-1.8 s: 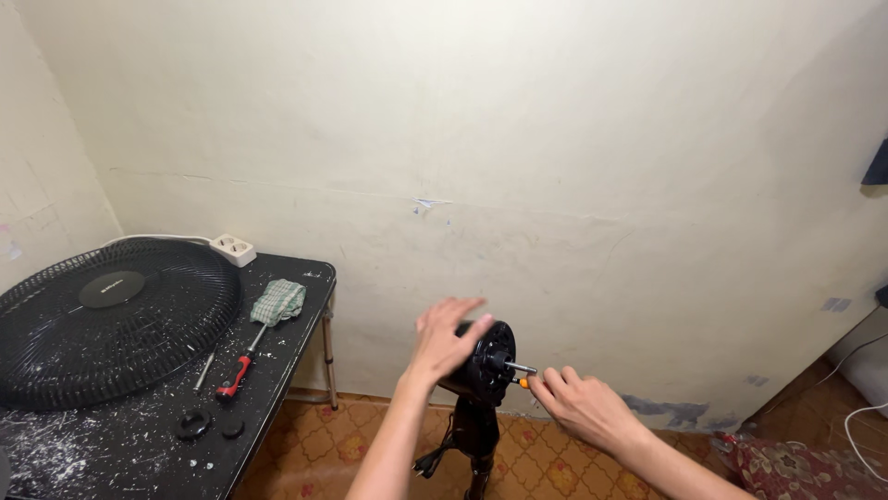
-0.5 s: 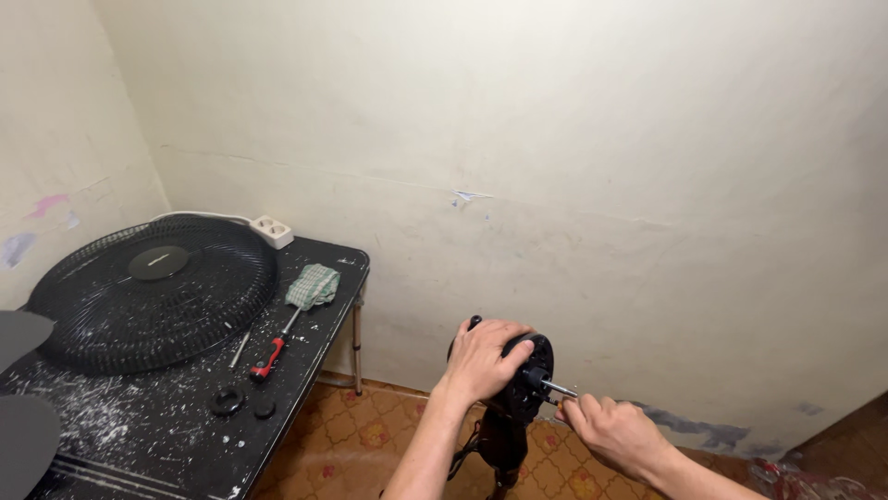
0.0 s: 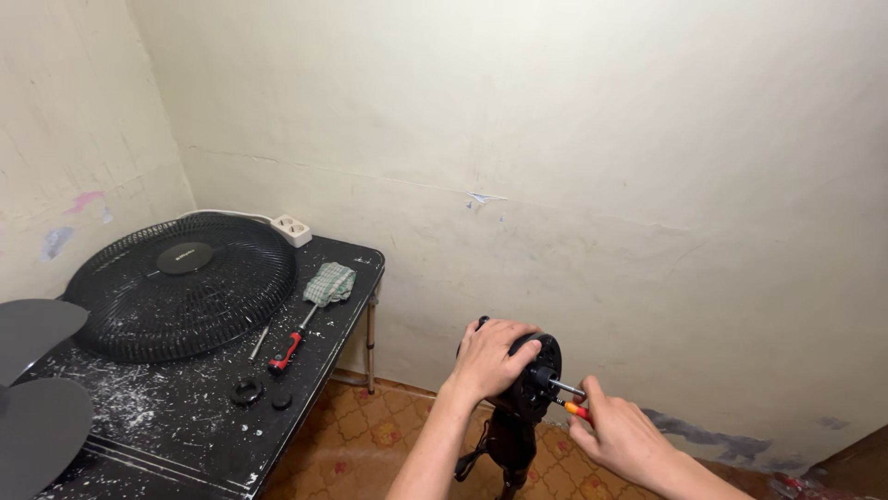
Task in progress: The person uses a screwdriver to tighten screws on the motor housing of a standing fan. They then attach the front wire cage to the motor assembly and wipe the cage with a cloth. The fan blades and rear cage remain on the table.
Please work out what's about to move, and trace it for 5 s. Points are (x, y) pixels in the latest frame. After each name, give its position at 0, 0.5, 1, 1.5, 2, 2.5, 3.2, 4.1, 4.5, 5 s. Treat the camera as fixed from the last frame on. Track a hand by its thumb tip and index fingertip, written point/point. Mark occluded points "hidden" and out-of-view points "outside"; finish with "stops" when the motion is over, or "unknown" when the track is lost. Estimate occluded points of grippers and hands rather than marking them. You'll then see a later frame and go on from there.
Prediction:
red and yellow screwdriver: (574, 408) (570, 409) (570, 406) (596, 399) (590, 413) (556, 426) (547, 425) (550, 429) (541, 433) (549, 443)
black fan motor on stand: (527, 381) (530, 383) (524, 380) (538, 387) (530, 380) (544, 371) (551, 361) (559, 365) stops
left hand: (536, 346)/(535, 332) (536, 344)/(534, 332) (536, 347)/(533, 333) (536, 349)/(532, 326) (549, 431)/(493, 409) (541, 427)/(516, 396) (536, 420)/(515, 376) (304, 431)/(310, 434) (242, 449)/(239, 423) (241, 431)/(241, 430)
right hand: (572, 418)/(591, 407) (586, 428)/(575, 405) (572, 414)/(578, 399) (603, 421)/(596, 393) (575, 418)/(575, 397) (527, 439)/(540, 406) (516, 439)/(534, 400) (546, 433)/(549, 415) (533, 431)/(534, 411) (546, 431)/(547, 416)

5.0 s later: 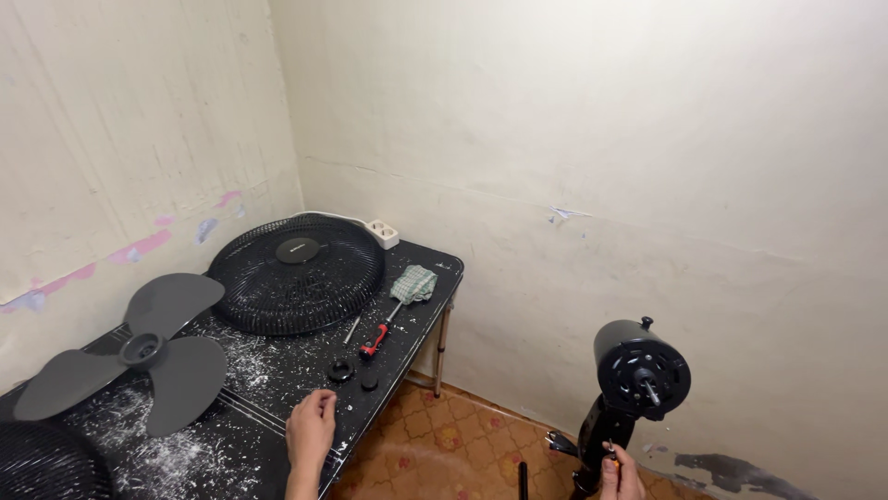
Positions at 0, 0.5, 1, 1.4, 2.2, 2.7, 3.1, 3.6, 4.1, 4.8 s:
red and yellow screwdriver: (612, 456) (631, 472) (639, 476) (667, 465) (679, 478) (681, 494) (672, 489) (675, 452) stops
small silver screw: hidden hidden (570, 417) (642, 448) (652, 455) (655, 450) (655, 459) (662, 425) (657, 411) (651, 394)
left hand: (333, 395)/(332, 395) (355, 384)/(359, 378) (552, 420)/(560, 414) (617, 449)/(624, 452) (580, 389)/(655, 378) (582, 388)/(658, 378) (601, 390)/(673, 391) (637, 427)/(644, 434) (618, 397)/(626, 401) (629, 398)/(640, 401)
right hand: (610, 444)/(612, 430) (619, 457)/(617, 451) (614, 463)/(616, 449) (647, 458)/(637, 441) (651, 470)/(647, 438) (653, 476)/(652, 455) (641, 475)/(646, 459) (656, 440)/(662, 426) (677, 458)/(680, 441) (670, 446)/(681, 439)

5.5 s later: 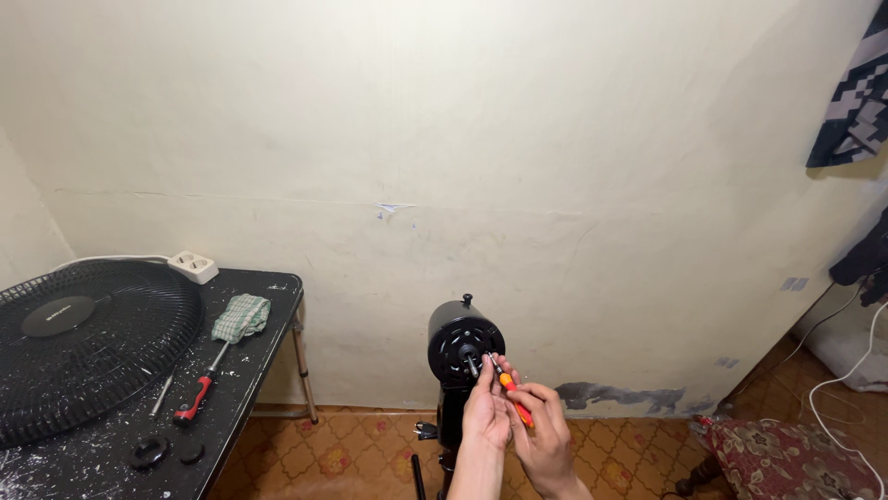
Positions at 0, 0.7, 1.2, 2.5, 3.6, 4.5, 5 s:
red and yellow screwdriver: (513, 394) (505, 383) (509, 378) (501, 368) (516, 372) stops
black fan motor on stand: (465, 347) (465, 347) (465, 347) (470, 348) (475, 346) (466, 349) (451, 361)
left hand: (485, 359)/(499, 359) (481, 357)/(495, 357) (477, 391)/(466, 390) (492, 365)/(489, 345) (508, 370)/(509, 357) (481, 413)/(445, 370) (475, 413)/(440, 391)
right hand: (511, 408)/(515, 392) (503, 398)/(505, 382) (508, 392)/(507, 371) (500, 394)/(506, 365) (509, 396)/(527, 362) (508, 395)/(533, 392) (517, 383)/(530, 371)

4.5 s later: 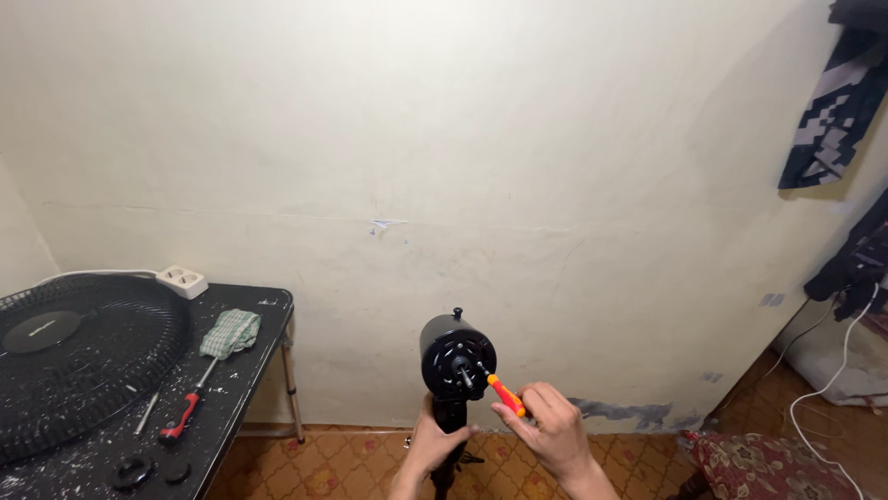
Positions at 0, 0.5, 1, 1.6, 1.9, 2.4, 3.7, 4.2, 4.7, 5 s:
red and yellow screwdriver: (504, 393) (506, 387) (491, 389) (499, 383) (496, 378) (498, 375) (486, 362) (486, 362) (482, 362) (489, 363)
black fan motor on stand: (457, 361) (442, 373) (430, 368) (429, 357) stops
left hand: (472, 426)/(436, 383) (465, 425)/(430, 403) (438, 429)/(404, 424) (482, 383)/(501, 369) (481, 377)/(497, 370) (480, 372)/(494, 362) (474, 361)/(485, 349) (475, 362)/(486, 350) (469, 359)/(485, 351) (472, 362)/(480, 342)
right hand: (498, 406)/(522, 403) (507, 393)/(519, 382) (490, 405)/(500, 382) (500, 398)/(508, 370) (529, 407)/(515, 376) (509, 398)/(524, 371) (516, 391)/(502, 364) (511, 384)/(507, 353) (507, 390)/(499, 355) (505, 380)/(511, 360)

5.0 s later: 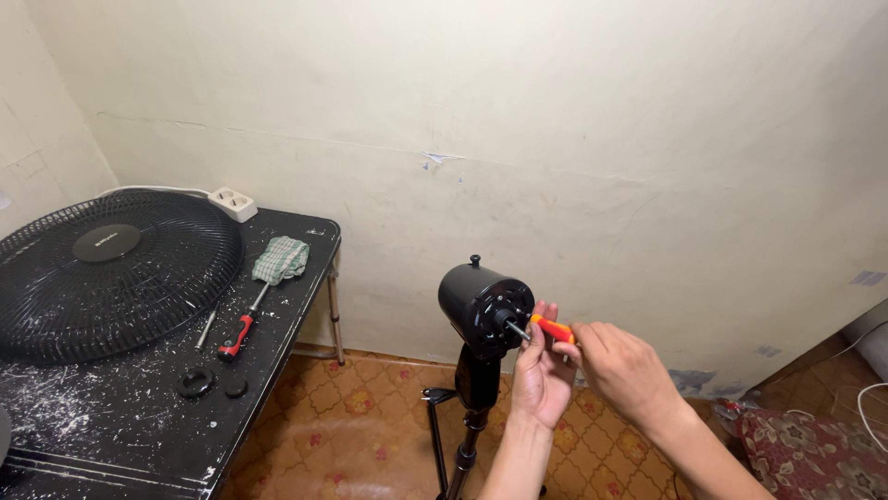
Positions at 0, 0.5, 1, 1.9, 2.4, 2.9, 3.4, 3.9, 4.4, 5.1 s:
red and yellow screwdriver: (551, 328) (548, 325) (543, 320) (536, 322) (536, 323) (564, 313) (554, 328) (571, 340) (556, 343) (548, 333)
black fan motor on stand: (484, 310) (484, 310) (484, 310) (494, 324) (490, 322) (499, 325) stops
left hand: (531, 324)/(538, 304) (530, 324)/(538, 309) (536, 344)/(555, 337) (516, 288)/(520, 285) (513, 289)/(519, 287) (514, 295)/(519, 287) (492, 314)/(467, 284) (519, 352)/(470, 277) (521, 337)/(493, 284) (513, 344)/(494, 291)
right hand: (567, 347)/(575, 327) (593, 351)/(568, 318) (584, 349)/(564, 312) (565, 345)/(557, 326) (535, 325)/(539, 332) (563, 317)/(567, 322) (541, 318)/(549, 314) (568, 348)/(570, 324) (558, 355)/(554, 334) (556, 346)/(545, 325)

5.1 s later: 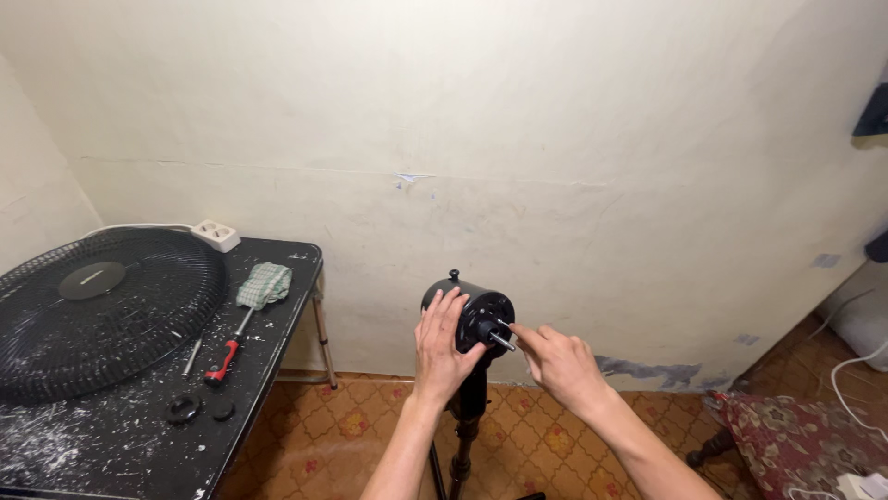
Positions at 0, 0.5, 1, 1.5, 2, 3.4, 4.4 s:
red and yellow screwdriver: (516, 331) (534, 352) (514, 346) (519, 357) (505, 355) (519, 364) (529, 371)
left hand: (486, 343)/(462, 294) (476, 345)/(443, 299) (449, 375)/(426, 338) (489, 353)/(491, 319) (486, 347)/(488, 334) (484, 350)/(478, 322) (431, 373)/(433, 346)
right hand: (524, 343)/(513, 324) (532, 358)/(532, 346) (513, 354)/(511, 333) (503, 356)/(506, 344) (492, 350)/(502, 352) (501, 348)/(501, 330) (515, 357)/(520, 335)

